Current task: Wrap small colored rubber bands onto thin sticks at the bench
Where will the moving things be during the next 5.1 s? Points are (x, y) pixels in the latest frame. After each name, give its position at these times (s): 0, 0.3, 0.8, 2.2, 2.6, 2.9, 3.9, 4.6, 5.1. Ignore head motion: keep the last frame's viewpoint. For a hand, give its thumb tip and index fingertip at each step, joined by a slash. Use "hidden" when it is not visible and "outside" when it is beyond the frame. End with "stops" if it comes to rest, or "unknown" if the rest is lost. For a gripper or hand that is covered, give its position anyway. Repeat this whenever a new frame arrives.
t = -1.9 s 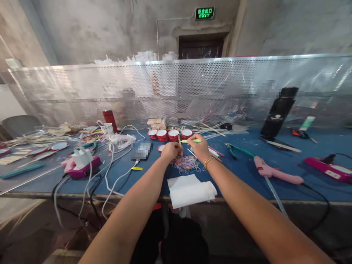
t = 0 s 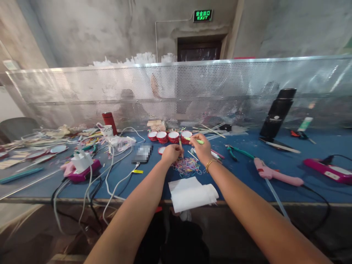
thin wooden stick: (181, 146) (181, 146) (182, 146) (181, 145) (180, 145) (179, 144) (174, 141) (168, 139) (170, 141)
light green marker: (196, 140) (193, 143) (192, 143) (194, 143) (195, 143) (203, 138) (194, 142) (199, 137) (192, 141)
left hand: (183, 151)/(183, 153) (183, 152)/(183, 154) (183, 152)/(183, 153) (183, 151)/(184, 152) (184, 152)/(184, 152) (181, 146)/(182, 148) (182, 141)/(180, 147) (177, 139)/(176, 138) (180, 141)/(178, 140)
right hand: (191, 138)/(191, 140) (185, 144)/(187, 142) (183, 147)/(187, 142) (188, 142)/(190, 144) (188, 141)/(191, 143) (196, 136)/(195, 137) (186, 146)/(187, 139) (198, 132)/(193, 134) (190, 137)/(192, 140)

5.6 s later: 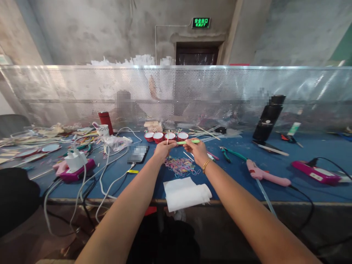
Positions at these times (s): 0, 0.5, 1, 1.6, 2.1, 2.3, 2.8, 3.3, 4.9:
light green marker: (188, 142) (190, 140) (211, 137) hidden hidden hidden hidden hidden (214, 153)
white marker: hidden hidden (204, 153) (204, 153) (204, 153) (204, 153) (198, 150) (195, 152) (189, 152)
right hand: (185, 139)/(187, 142) (187, 138)/(190, 140) (210, 140)/(209, 139) (201, 147)/(199, 148) (203, 148)/(201, 149) (204, 153)/(204, 152) (203, 153)/(205, 152) (197, 157)/(197, 157) (190, 158)/(191, 158)

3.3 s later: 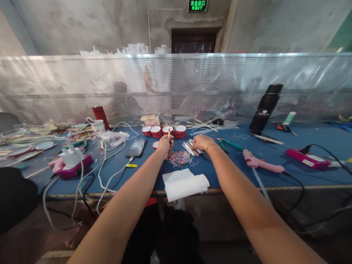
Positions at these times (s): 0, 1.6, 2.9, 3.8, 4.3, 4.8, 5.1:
thin wooden stick: (169, 136) (167, 132) hidden (167, 133) (171, 129) (171, 134) (170, 135)
white marker: (193, 144) (186, 144) (178, 144) (189, 130) (185, 129) (180, 129) (188, 125)
left hand: (171, 137)/(172, 137) (173, 134)/(172, 135) (160, 126)/(159, 133) (177, 132)/(174, 133) (174, 131)/(177, 131) (174, 135)/(176, 137) (175, 137)/(175, 139)
right hand: (194, 149)/(194, 149) (188, 150)/(188, 150) (175, 145)/(180, 146) (180, 136)/(184, 137) unknown

